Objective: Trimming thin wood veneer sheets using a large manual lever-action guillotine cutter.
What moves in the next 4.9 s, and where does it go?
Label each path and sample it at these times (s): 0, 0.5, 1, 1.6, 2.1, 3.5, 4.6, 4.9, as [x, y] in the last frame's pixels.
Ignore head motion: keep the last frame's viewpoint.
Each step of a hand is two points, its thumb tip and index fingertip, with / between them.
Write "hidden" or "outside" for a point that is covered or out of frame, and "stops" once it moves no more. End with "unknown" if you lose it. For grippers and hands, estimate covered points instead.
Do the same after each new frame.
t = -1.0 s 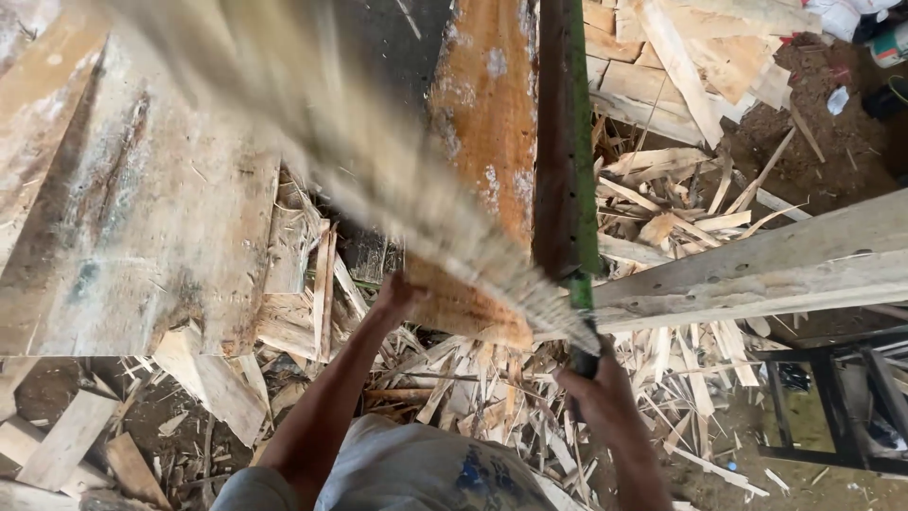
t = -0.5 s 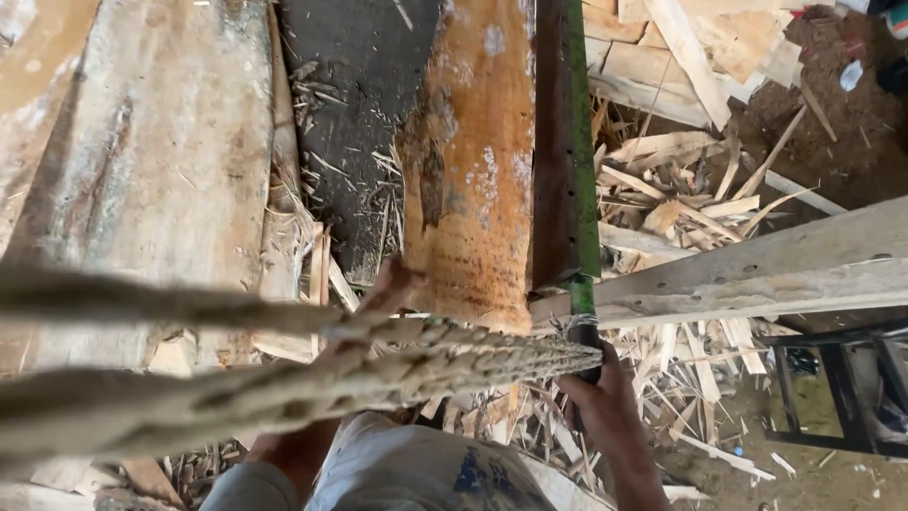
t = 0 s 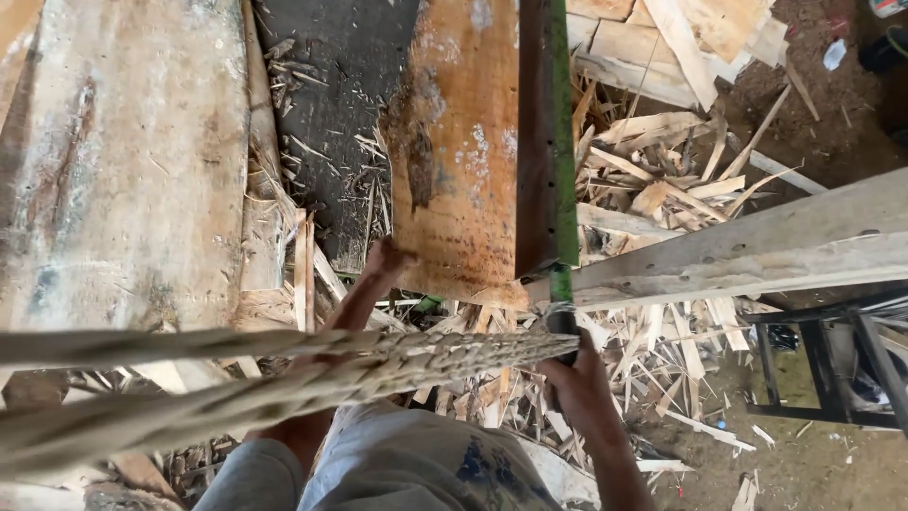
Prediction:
orange-brown wood veneer sheet: [460, 135] [458, 134] [466, 122] [496, 112] [496, 112] [441, 159] [406, 183] [416, 179]
pointed orange veneer offcut: hidden hidden [571, 196] [571, 196] [571, 196] [571, 196] [494, 237] [559, 186]
left hand: [417, 261]/[407, 250] [417, 257]/[408, 250] [418, 251]/[414, 240] [574, 343]/[587, 340] [614, 335]/[618, 329] [347, 316]/[352, 323] [317, 350]/[318, 345] [295, 347]/[299, 340]
right hand: [536, 363]/[547, 334] [521, 362]/[539, 331] [520, 361]/[537, 341] [519, 359]/[543, 333] [551, 335]/[558, 336] [453, 395]/[459, 369] [463, 350]/[470, 344] [402, 381]/[409, 362]

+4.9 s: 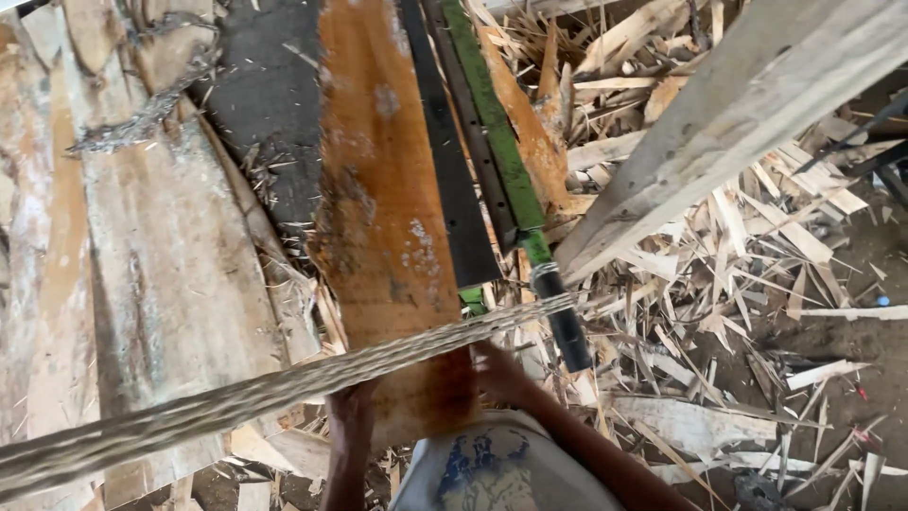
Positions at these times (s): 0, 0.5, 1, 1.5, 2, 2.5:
orange-brown wood veneer sheet: [386, 192] [442, 169] [424, 168] [384, 190] [409, 189] [431, 163]
green guillotine cutter lever with blade: [499, 142] [499, 142] [499, 142] [499, 142] [477, 127] [474, 123]
left hand: [357, 374]/[359, 368] [475, 347]/[460, 311] [449, 347]/[437, 345] [409, 369]/[399, 345] [433, 358]/[421, 325] [460, 317]/[435, 291]
right hand: [467, 371]/[469, 352] [463, 365]/[452, 368] [492, 375]/[501, 340] [496, 391]/[490, 371] [600, 294]/[576, 289] [560, 313]/[569, 263]

